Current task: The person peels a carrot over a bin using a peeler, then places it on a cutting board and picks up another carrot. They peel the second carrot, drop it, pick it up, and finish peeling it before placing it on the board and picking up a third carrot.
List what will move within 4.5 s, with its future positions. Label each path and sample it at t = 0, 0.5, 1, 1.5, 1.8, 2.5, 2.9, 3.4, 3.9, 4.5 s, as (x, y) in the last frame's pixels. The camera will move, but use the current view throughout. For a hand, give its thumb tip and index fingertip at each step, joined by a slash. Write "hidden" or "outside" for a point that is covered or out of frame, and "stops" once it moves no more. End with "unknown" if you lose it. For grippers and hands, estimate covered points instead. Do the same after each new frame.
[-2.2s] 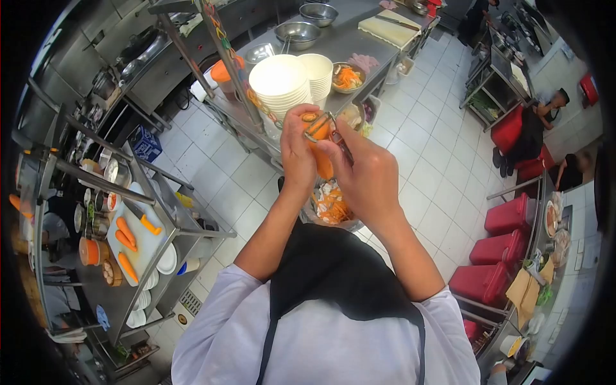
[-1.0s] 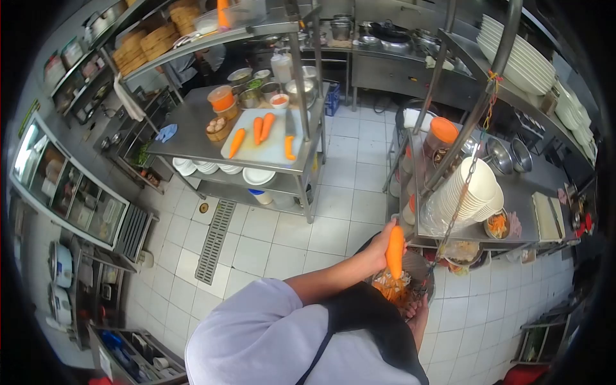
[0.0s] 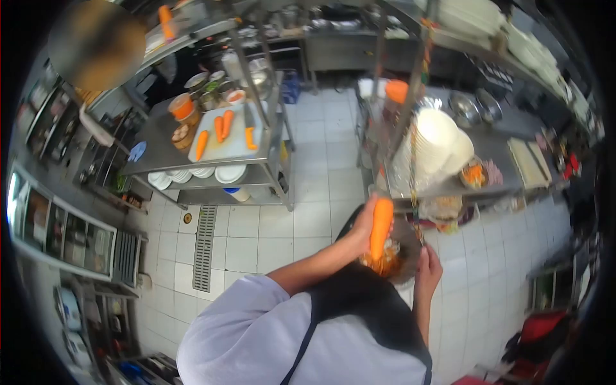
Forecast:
metal vegetable peeler: (422, 241) (431, 210) (412, 217) (430, 225) (452, 200) (400, 237) (442, 216) (437, 198) (405, 246) (403, 268)
short thick carrot: (381, 227) (400, 206) (409, 172) (413, 183) (422, 196) (412, 169) (419, 187) (420, 186) (409, 174) (359, 197)
left hand: (371, 193)/(389, 210) (411, 186)/(421, 182) (405, 139)/(425, 144) (416, 148)/(435, 161) (429, 170)/(442, 175) (406, 132)/(431, 144) (425, 153)/(443, 169) (420, 152)/(439, 161) (408, 136)/(432, 153) (352, 169)/(360, 179)
right hand: (424, 250)/(424, 244) (429, 220)/(441, 210) (408, 225)/(419, 223) (434, 233)/(432, 230) (449, 212)/(460, 206) (410, 247)/(402, 252) (443, 225)/(447, 221) (435, 209)/(447, 205) (412, 253)/(402, 259) (409, 269)/(399, 270)

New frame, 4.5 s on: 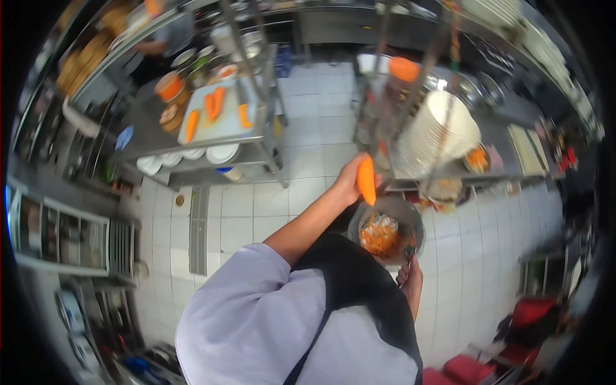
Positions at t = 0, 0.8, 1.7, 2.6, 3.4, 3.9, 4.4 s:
metal vegetable peeler: (410, 253) (385, 208) (374, 210) (398, 208) (443, 213) (443, 222) (409, 235)
short thick carrot: (367, 180) (197, 123) stops
long tapered carrot: (210, 107) (210, 107) (211, 107) (239, 112) (426, 197) (455, 197) (461, 185)
left hand: (362, 152)/(369, 162) (199, 129)/(188, 121) (211, 98)/(205, 99) (223, 97)/(239, 91) (427, 202)/(434, 187) (453, 181)/(462, 175) (458, 145)/(472, 157)
right hand: (417, 255)/(406, 256) (390, 208)/(382, 213) (381, 208)/(374, 214) (398, 209)/(397, 209) (436, 225)/(451, 211) (442, 230)/(453, 222) (414, 238)/(403, 245)

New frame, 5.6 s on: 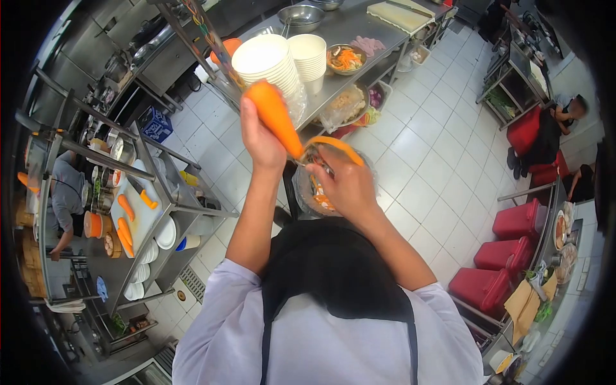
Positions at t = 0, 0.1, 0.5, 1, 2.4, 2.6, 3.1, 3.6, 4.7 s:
metal vegetable peeler: (312, 160) (314, 173) (325, 144) (308, 116) (299, 116) (288, 135) (322, 176) (309, 137) (319, 175)
long tapered carrot: (275, 118) (269, 111) (280, 122) (292, 124) (284, 130) (272, 124) (264, 116) (277, 131) (261, 118)
left hand: (239, 101)/(264, 82) (227, 94)/(255, 75) (247, 96)/(276, 83) (277, 114)/(291, 96) (257, 104)/(284, 100) (229, 101)/(264, 92) (216, 86)/(252, 79) (243, 96)/(275, 97) (212, 86)/(248, 78)
right hand: (312, 167)/(322, 151) (315, 180)/(324, 173) (333, 151)/(336, 144) (311, 133)/(325, 107) (304, 130)/(315, 110) (295, 149)/(304, 128) (329, 172)/(332, 184) (327, 144)/(322, 141) (329, 172)/(325, 183)

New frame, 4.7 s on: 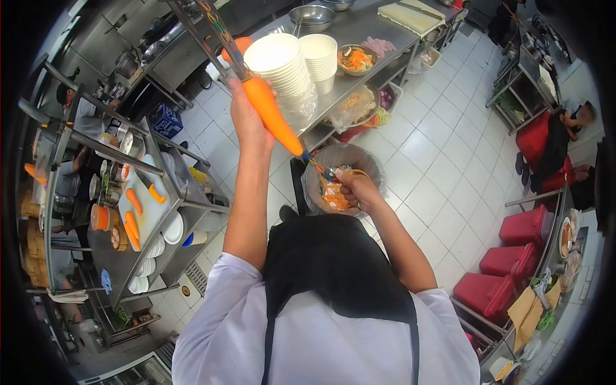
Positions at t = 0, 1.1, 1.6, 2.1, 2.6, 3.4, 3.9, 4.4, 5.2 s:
metal vegetable peeler: (328, 174) (310, 151) (325, 159) (294, 108) (311, 150) (323, 146) (303, 100) (309, 108) (310, 146)
long tapered carrot: (272, 116) (277, 115) (275, 121) (287, 124) (272, 111) (293, 128) (302, 129) (309, 136) (289, 124)
left hand: (224, 82)/(260, 76) (227, 86)/(268, 79) (231, 91)/(265, 85) (241, 93)/(280, 89) (220, 82)/(258, 74) (251, 95)/(286, 92) (269, 99)/(292, 92) (276, 102)/(302, 96) (246, 90)/(282, 86)
right hand: (338, 172)/(334, 182) (319, 161)/(325, 149) (339, 160)/(332, 169) (308, 116)/(317, 117) (320, 160)/(330, 163) (316, 153)/(317, 141) (317, 114)/(323, 95) (320, 124)/(329, 108) (319, 161)/(325, 149)

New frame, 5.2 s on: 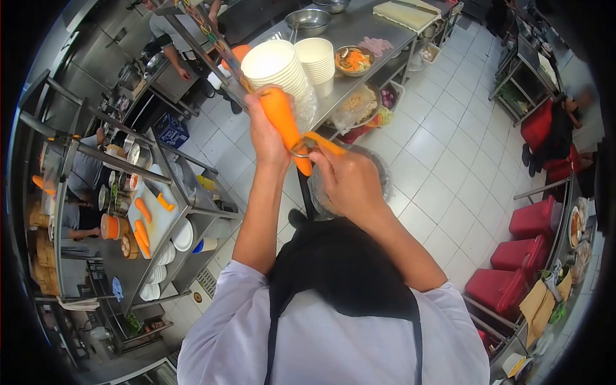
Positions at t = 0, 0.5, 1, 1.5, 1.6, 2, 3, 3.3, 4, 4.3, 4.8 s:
metal vegetable peeler: (306, 147) (334, 173) (291, 108) (303, 171) (320, 182) (334, 150) (289, 121) (299, 124) (309, 151) (333, 183) (314, 118)
long tapered carrot: (285, 127) (266, 125) (292, 138) (259, 122) (260, 118) (294, 135) (299, 142) (306, 145) (286, 127) (267, 120) (290, 136)
left hand: (241, 97)/(276, 91) (222, 96)/(257, 87) (252, 103)/(285, 99) (210, 98)/(243, 86) (215, 97)/(247, 86) (257, 107)/(288, 102) (259, 111)/(292, 108) (267, 110)/(301, 109) (234, 97)/(276, 95) (214, 94)/(255, 90) (247, 100)/(286, 102)
right hand: (316, 161)/(321, 149) (341, 172)/(335, 184) (303, 120)/(311, 105) (313, 176)/(319, 171) (329, 182)/(331, 186) (330, 158)/(333, 151) (301, 134)/(309, 115) (311, 139)/(316, 119) (320, 161)/(326, 144) (345, 180)/(338, 186) (329, 128)/(326, 116)

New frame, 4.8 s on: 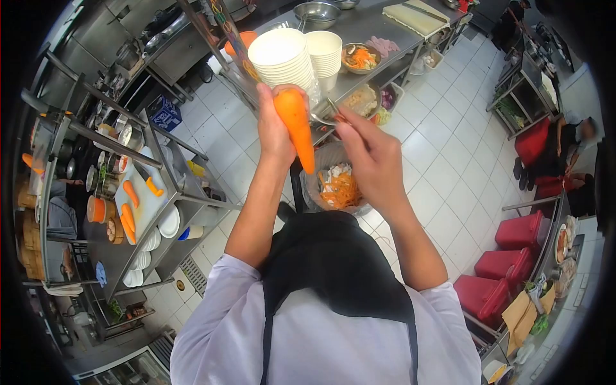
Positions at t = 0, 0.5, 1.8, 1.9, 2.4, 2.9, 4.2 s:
metal vegetable peeler: (329, 113) (306, 149) (308, 183) (297, 182) (271, 184) (282, 189) (309, 144)
long tapered carrot: (296, 128) (278, 114) (170, 216) (159, 223) (128, 204) (133, 208) (133, 208)
thick blunt carrot: (131, 193) (131, 193) (131, 193) (131, 193) (131, 193) (131, 190) (282, 145)
left hand: (257, 86)/(297, 93) (228, 80)/(272, 81) (135, 223)/(147, 211) (124, 225)/(136, 220) (118, 193)/(118, 198) (127, 182)/(122, 184) (284, 144)/(284, 114)
right hand: (344, 125)/(340, 111) (320, 162)/(324, 143) (313, 183)/(312, 193) (303, 185)/(306, 195) (275, 186)/(279, 197) (285, 190)/(287, 200) (318, 158)/(325, 137)

